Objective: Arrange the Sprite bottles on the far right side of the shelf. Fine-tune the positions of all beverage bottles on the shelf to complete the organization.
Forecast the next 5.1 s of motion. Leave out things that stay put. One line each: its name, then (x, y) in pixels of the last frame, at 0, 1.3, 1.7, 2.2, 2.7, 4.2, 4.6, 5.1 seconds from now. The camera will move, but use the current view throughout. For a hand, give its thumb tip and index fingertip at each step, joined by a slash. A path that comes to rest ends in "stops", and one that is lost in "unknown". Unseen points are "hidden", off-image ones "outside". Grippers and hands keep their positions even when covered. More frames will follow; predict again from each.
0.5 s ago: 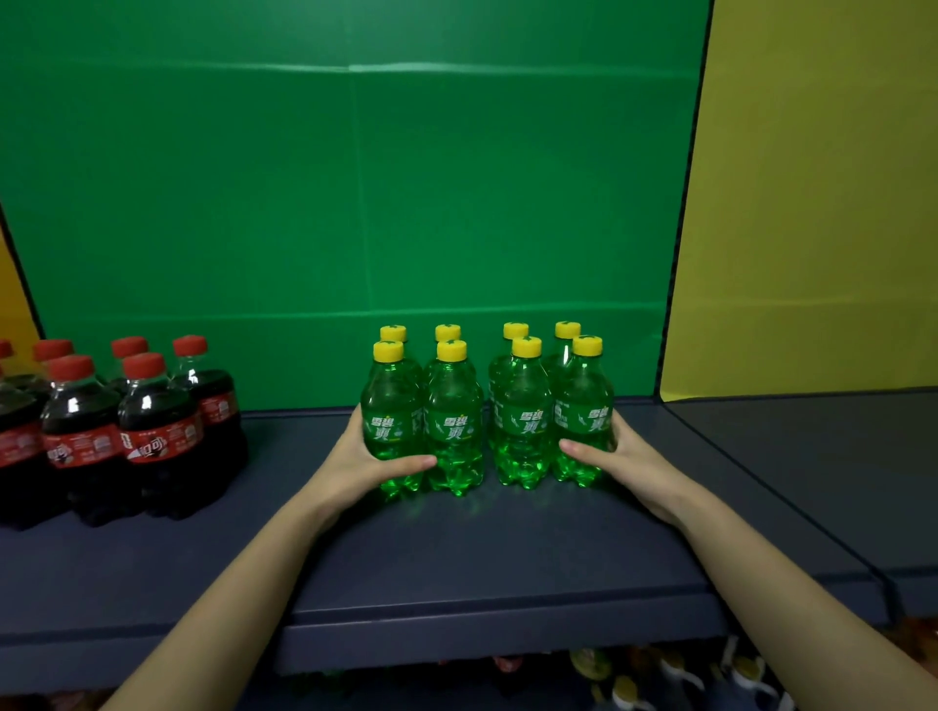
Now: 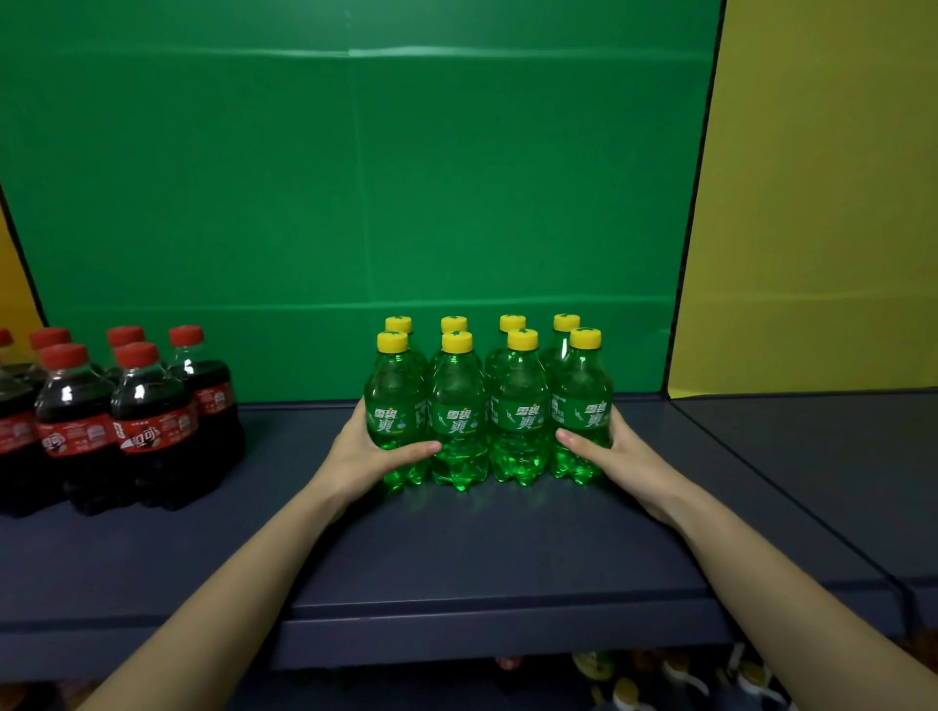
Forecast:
bunch of green Sprite bottles: (488, 405) (465, 404) (465, 404) (465, 404) (465, 404) hidden hidden hidden
bunch of small cola bottles: (100, 422) (100, 422) (100, 422) (88, 423) (91, 423) (20, 425) stops
left hand: (438, 448)/(405, 391) outside outside outside outside outside outside outside
right hand: (553, 431)/(577, 384) (218, 508)/(212, 492) (136, 489)/(196, 426) (101, 456)/(199, 379) (105, 453)/(176, 386) outside outside outside

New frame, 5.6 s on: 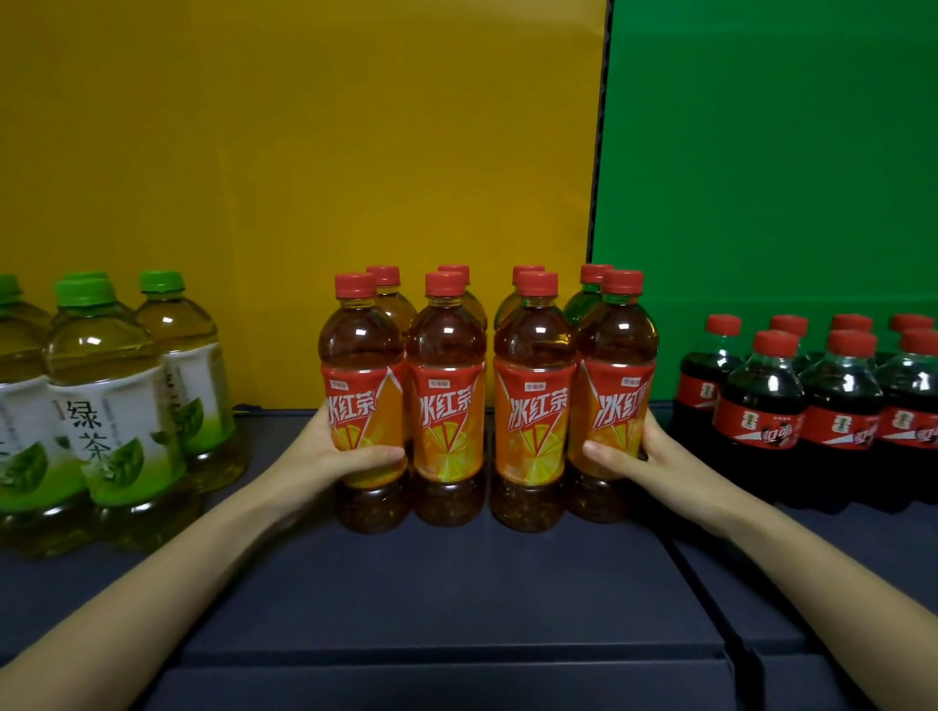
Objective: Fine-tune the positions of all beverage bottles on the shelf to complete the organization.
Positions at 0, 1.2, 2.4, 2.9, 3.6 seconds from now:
bunch of red-capped iced tea bottles: (488, 400) (535, 398) stops
bunch of green tea bottles: (62, 418) (62, 418) (25, 419) outside outside
left hand: (408, 466)/(395, 387) outside outside outside outside
right hand: (583, 449)/(595, 383) (435, 514)/(461, 492) (88, 470)/(133, 400) (63, 475)/(121, 403) (50, 497)/(123, 430)

